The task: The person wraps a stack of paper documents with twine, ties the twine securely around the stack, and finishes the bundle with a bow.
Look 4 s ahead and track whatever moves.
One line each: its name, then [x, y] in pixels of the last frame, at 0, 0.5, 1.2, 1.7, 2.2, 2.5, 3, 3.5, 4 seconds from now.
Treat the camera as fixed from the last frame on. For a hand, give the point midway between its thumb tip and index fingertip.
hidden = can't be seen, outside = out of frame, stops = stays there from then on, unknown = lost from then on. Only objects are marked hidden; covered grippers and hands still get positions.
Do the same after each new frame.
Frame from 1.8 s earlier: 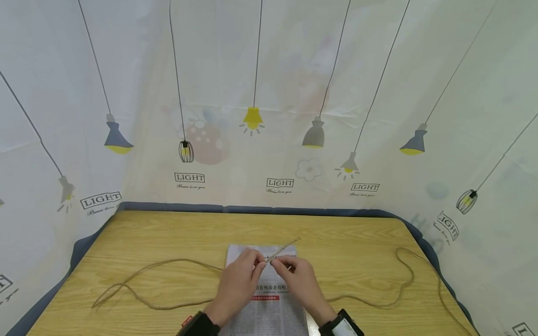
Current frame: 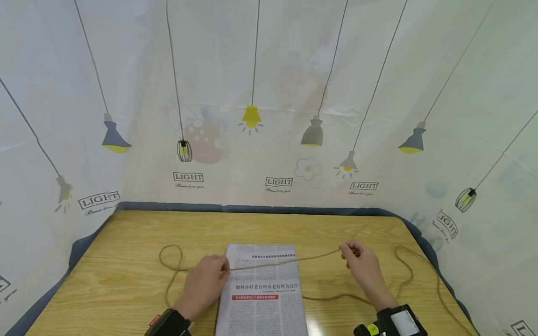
long brown twine: [265, 265] [265, 262] [270, 274] [276, 271] [281, 271] [285, 273] [285, 259] stops
left hand: [231, 267] [227, 264] [246, 269] [261, 267] [258, 270] [254, 273] [243, 261] [242, 260] [263, 273]
right hand: [338, 243] [368, 247] [352, 253] [295, 282] [320, 262] [341, 257] [368, 260] [352, 257] [312, 264]

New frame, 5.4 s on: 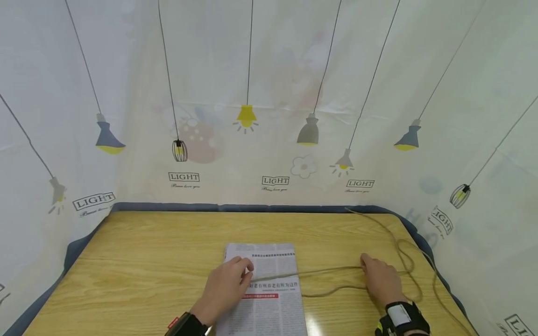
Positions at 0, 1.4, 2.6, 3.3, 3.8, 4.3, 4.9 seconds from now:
long brown twine: [282, 275] [290, 278] [294, 275] [291, 277] [299, 271] [301, 273] [294, 275]
left hand: [254, 268] [273, 274] [275, 278] [264, 271] [292, 266] [297, 269] [279, 259]
right hand: [359, 264] [335, 284] unknown

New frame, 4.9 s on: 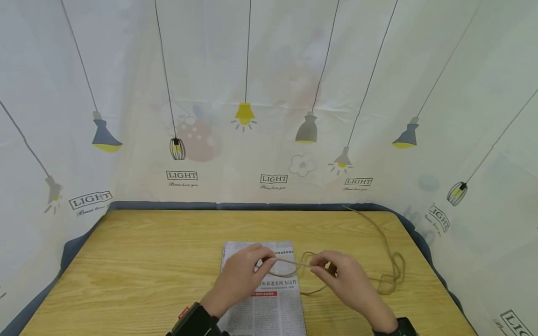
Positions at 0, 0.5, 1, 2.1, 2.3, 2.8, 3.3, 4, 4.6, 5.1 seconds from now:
long brown twine: [293, 273] [287, 276] [287, 275] [271, 282] [265, 279] [255, 276] [254, 276] [255, 277] [258, 279] [263, 279]
left hand: [278, 257] [247, 251] [242, 262] [249, 271] [249, 271] [249, 269] [248, 269] [257, 278] stops
right hand: [308, 263] [306, 258] [300, 255] [278, 255] [272, 259] [262, 269] [260, 272] [259, 274] [259, 273] [296, 253]

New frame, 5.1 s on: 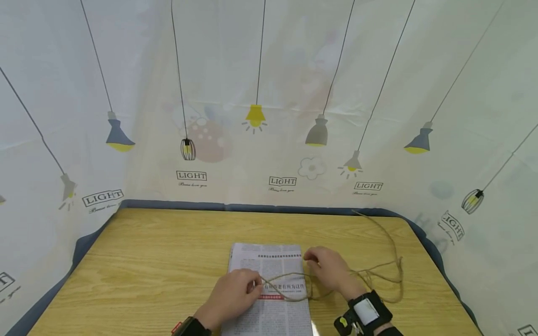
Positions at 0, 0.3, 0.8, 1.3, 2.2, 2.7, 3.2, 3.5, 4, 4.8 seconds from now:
long brown twine: [271, 282] [271, 282] [268, 283] [269, 277] [267, 270] [267, 268] [268, 268] [267, 271] stops
left hand: [264, 282] [264, 282] [261, 282] [235, 281] [134, 284] [189, 262] [234, 273] [228, 270] [176, 272] [205, 269]
right hand: [304, 257] [328, 258] [333, 259] [338, 254] [351, 258] [348, 261] [346, 261] [346, 260] [354, 261] [329, 264]

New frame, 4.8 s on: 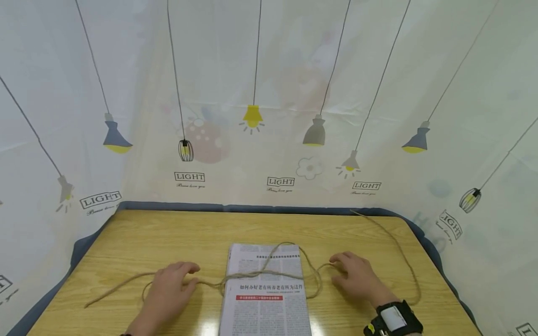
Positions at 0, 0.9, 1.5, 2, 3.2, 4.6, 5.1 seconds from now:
long brown twine: [264, 273] [264, 272] [270, 277] [269, 279] [264, 286] [270, 285] [271, 286]
left hand: [203, 270] [229, 275] [238, 272] [239, 274] [216, 282] [217, 277] [231, 280]
right hand: [327, 264] [289, 270] [306, 260] [313, 259] [310, 272] [322, 275] [318, 275]

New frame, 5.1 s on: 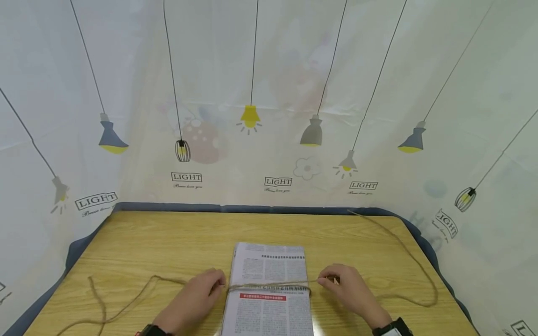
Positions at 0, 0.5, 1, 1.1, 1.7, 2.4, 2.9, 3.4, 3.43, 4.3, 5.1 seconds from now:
long brown twine: [269, 287] [268, 288] [268, 290] [268, 290] [266, 293] [266, 293] [266, 293] [264, 290] [264, 290] [259, 293] [260, 288]
left hand: [228, 281] [226, 283] [218, 284] [219, 284] [221, 287] [219, 287] [219, 287] [223, 296] [223, 297] [251, 335] [243, 323]
right hand: [316, 275] [318, 279] [324, 286] [324, 286] [318, 289] [319, 291] [319, 291] [313, 265] [313, 263] [288, 244] [295, 248]

